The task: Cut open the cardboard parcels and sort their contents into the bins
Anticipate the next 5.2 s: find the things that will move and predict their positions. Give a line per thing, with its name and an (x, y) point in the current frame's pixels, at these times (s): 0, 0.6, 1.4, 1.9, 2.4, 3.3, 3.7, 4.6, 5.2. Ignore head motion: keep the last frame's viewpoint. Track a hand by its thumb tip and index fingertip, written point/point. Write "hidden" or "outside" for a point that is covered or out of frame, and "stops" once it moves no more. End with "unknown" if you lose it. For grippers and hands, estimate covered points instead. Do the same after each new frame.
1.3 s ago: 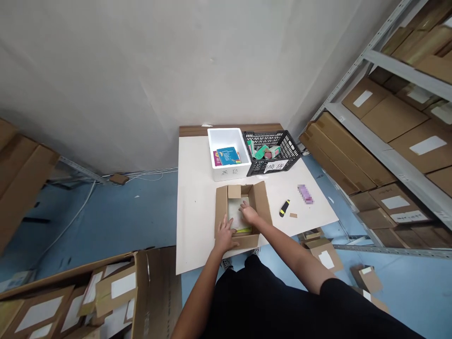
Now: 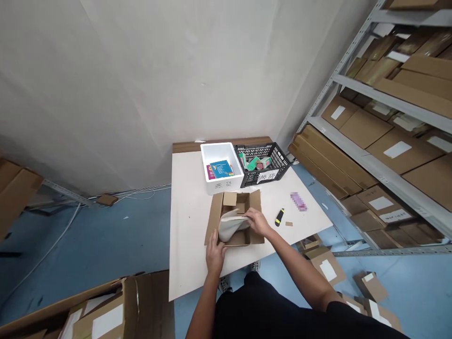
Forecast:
small brown cardboard box: (235, 219) (199, 223) (195, 227) stops
lime green picture book: (233, 226) (245, 217) (242, 225) (242, 225) (242, 225) (259, 206) (256, 186) (253, 177) (251, 170)
translucent white wrapping sheet: (232, 223) (244, 212) (243, 211) (261, 213) (244, 219) (248, 224) stops
left hand: (224, 247)/(226, 248) (190, 254)/(192, 249) (242, 234)/(246, 226) (251, 241)/(251, 233) (237, 242)/(233, 240) (267, 216)/(262, 212) (266, 199)/(252, 186) (271, 179)/(255, 169) (278, 179)/(266, 170)
right hand: (246, 220)/(241, 219) (253, 196)/(253, 195) (247, 231)/(245, 220) (281, 230)/(282, 219) (263, 238)/(252, 228) (274, 207)/(270, 200) (291, 187)/(285, 179) (284, 178)/(280, 167) (282, 181)/(276, 172)

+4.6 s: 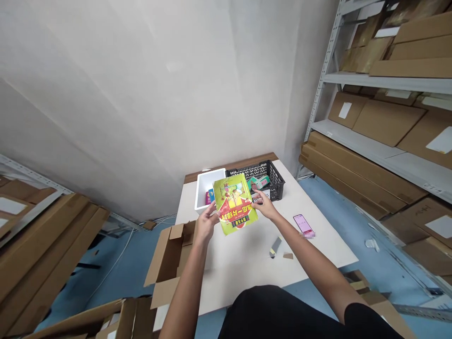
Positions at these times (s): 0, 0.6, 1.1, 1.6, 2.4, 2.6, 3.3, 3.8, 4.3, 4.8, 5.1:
small brown cardboard box: (173, 261) (173, 261) (173, 261) (173, 261) (173, 261) (173, 261) (173, 261) (185, 265) (197, 260) (271, 247) (432, 316)
lime green picture book: (235, 202) (232, 196) (223, 202) (220, 197) (217, 190) stops
translucent white wrapping sheet: (244, 252) (244, 252) (244, 252) (244, 252) (244, 252) (248, 251) (220, 251) (178, 241) (199, 265) (265, 246) (396, 297)
left hand: (221, 211)/(216, 199) (231, 210)/(227, 199) (203, 210)/(205, 199) (192, 191)/(185, 185) (234, 271)/(229, 260) (239, 277)/(234, 264) (217, 275)/(221, 265) (180, 298)/(178, 281) (186, 300)/(191, 294) (251, 277)/(251, 280) (362, 315)/(365, 317)
right hand: (251, 205)/(251, 192) (237, 211)/(232, 202) (230, 204)/(231, 198) unknown

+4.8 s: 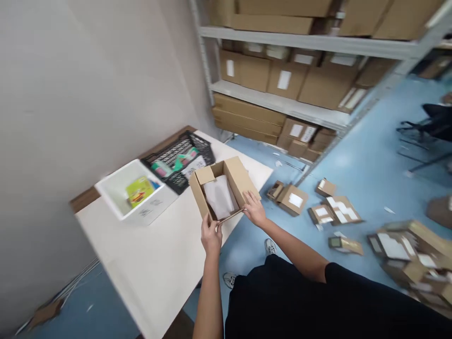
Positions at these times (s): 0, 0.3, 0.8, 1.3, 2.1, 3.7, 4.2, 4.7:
small brown cardboard box: (222, 191) (295, 168) (350, 179) (321, 192) stops
translucent white wrapping sheet: (220, 197) (279, 176) (332, 186) hidden hidden hidden hidden hidden
left hand: (220, 223)/(221, 225) (282, 190)/(283, 190) (322, 180)/(328, 175) (284, 186)/(287, 178) outside outside outside outside
right hand: (245, 211)/(243, 211) (306, 194)/(306, 193) (348, 197)/(351, 185) (296, 181)/(294, 170) outside outside outside outside

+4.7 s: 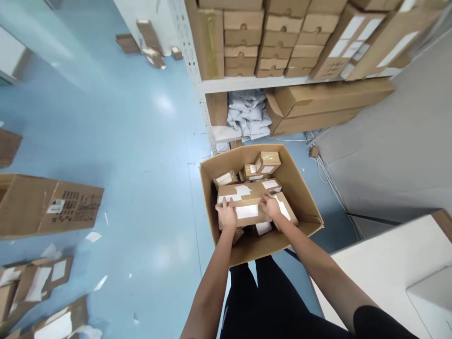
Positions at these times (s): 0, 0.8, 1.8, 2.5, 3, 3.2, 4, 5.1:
taped cardboard parcel with white labels: (243, 203) outside outside outside outside outside outside outside
left hand: (232, 209)/(230, 200) (400, 266)/(408, 243) (354, 314)/(364, 290) outside outside/(433, 329) outside outside outside
right hand: (262, 204)/(261, 196) outside/(447, 276) outside outside outside outside outside outside

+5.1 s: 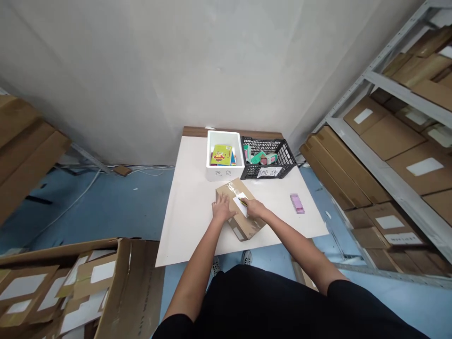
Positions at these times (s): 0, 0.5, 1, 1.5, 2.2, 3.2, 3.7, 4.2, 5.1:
taped cardboard parcel with white labels: (241, 209) (241, 205) (240, 204) (247, 205) (244, 204) (246, 202) (257, 205) (247, 205) (238, 210)
black and yellow utility knife: (245, 202) (271, 240) (270, 205) (274, 192) (272, 202) (269, 192) (274, 196) (268, 210) (267, 193)
left hand: (239, 211)/(230, 195) (239, 208)/(232, 195) (241, 209)/(233, 197) (250, 213)/(242, 201) (247, 210)/(240, 200) (233, 203)/(225, 195) (256, 213)/(256, 198) (249, 206)/(243, 194) (254, 219)/(251, 206)
right hand: (246, 214)/(241, 200) (279, 252)/(268, 237) (260, 213)/(273, 200) (278, 190)/(276, 190) (272, 198)/(277, 203) (263, 197)/(270, 193) (268, 200)/(276, 196) (263, 214)/(269, 210) (268, 195)/(269, 191)

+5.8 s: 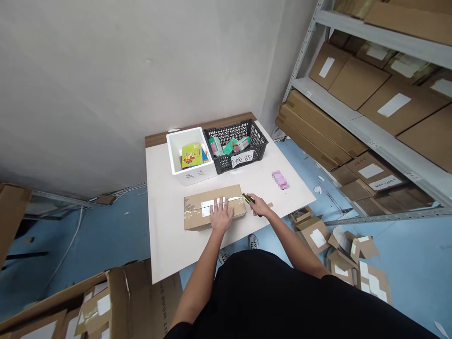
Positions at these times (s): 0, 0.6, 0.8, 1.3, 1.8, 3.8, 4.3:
taped cardboard parcel with white labels: (214, 207) (214, 207) (215, 207) (215, 207) (215, 208) (204, 211) (212, 207)
black and yellow utility knife: (249, 200) (249, 199) (249, 199) (247, 199) (246, 204) (235, 205) (232, 208)
right hand: (249, 202)/(246, 195) (250, 203)/(247, 195) (251, 203)/(247, 196) (249, 206)/(245, 197) (250, 213)/(245, 204) (232, 196)/(232, 201) (230, 197)/(231, 203)

